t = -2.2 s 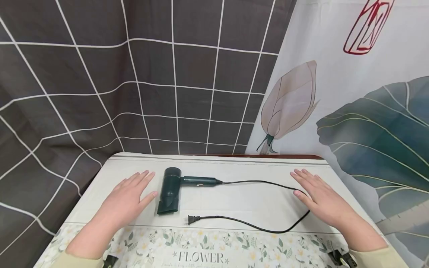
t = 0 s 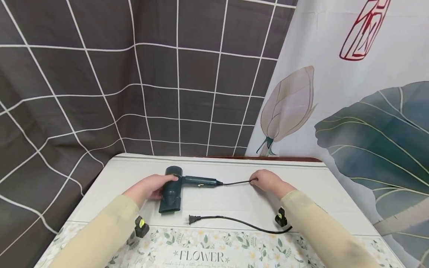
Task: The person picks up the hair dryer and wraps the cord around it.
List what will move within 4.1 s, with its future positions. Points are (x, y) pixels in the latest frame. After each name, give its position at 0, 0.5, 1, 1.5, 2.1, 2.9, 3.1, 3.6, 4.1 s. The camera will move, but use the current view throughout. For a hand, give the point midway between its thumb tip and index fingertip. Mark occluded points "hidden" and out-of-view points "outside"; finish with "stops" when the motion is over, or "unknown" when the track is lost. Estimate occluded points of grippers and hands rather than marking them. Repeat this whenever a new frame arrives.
dark green hair dryer with black cord: (178, 183) (176, 184) (175, 187) (178, 188) (183, 193) (189, 197) stops
left hand: (174, 182) (171, 183) (170, 185) (171, 185) (176, 189) (183, 192) stops
right hand: (254, 184) (258, 179) (264, 183) (255, 190) (238, 194) (231, 192) (231, 190) (231, 187) (237, 191)

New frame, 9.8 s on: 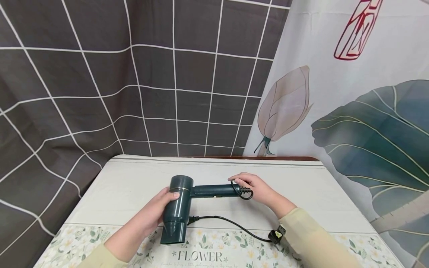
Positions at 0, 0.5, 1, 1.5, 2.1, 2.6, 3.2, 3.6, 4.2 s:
dark green hair dryer with black cord: (186, 196) (186, 194) (186, 189) (186, 187) (183, 188) (183, 189) (184, 191) (185, 192) (183, 197)
right hand: (234, 181) (236, 188) (228, 190) (228, 193) (227, 193) (227, 193) (228, 192) (230, 191) (231, 195)

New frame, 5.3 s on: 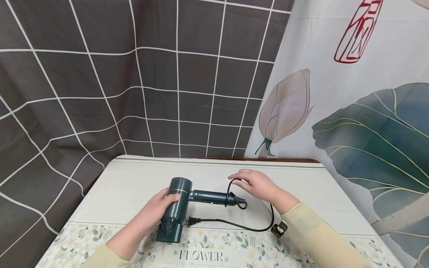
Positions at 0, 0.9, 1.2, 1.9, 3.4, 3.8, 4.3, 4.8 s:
dark green hair dryer with black cord: (184, 199) (185, 200) (185, 200) (188, 196) (187, 185) (187, 186) (190, 190) (189, 194)
left hand: (179, 191) (179, 193) (180, 192) (182, 189) (179, 182) (178, 183) (181, 186) (182, 187)
right hand: (233, 182) (237, 171) (236, 174) (236, 180) (228, 195) (228, 190) (228, 186) (229, 184)

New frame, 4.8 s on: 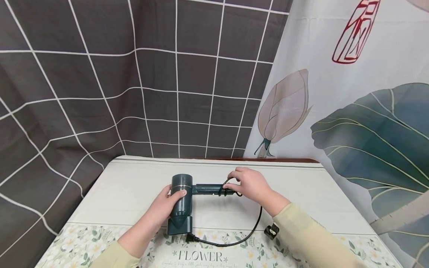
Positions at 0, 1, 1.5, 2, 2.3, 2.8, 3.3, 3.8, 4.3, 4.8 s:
dark green hair dryer with black cord: (188, 194) (189, 197) (189, 199) (189, 201) (189, 199) (193, 191) (190, 184) (187, 182) (189, 185) (194, 194)
right hand: (229, 184) (233, 177) (236, 172) (238, 170) (236, 174) (238, 186) (227, 197) (224, 198) (222, 192) (225, 186)

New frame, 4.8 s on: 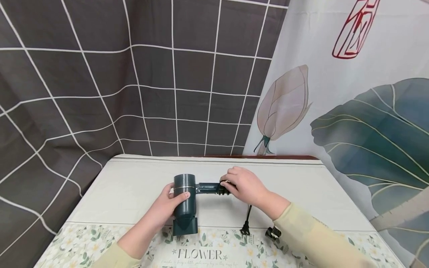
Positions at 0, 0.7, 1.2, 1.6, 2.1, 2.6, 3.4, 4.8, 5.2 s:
dark green hair dryer with black cord: (192, 193) (191, 198) (188, 202) (190, 203) (193, 200) (194, 193) (194, 189) (195, 195) (194, 197)
right hand: (223, 184) (226, 186) (231, 184) (236, 179) (231, 181) (234, 192) (221, 202) (223, 196) (223, 193)

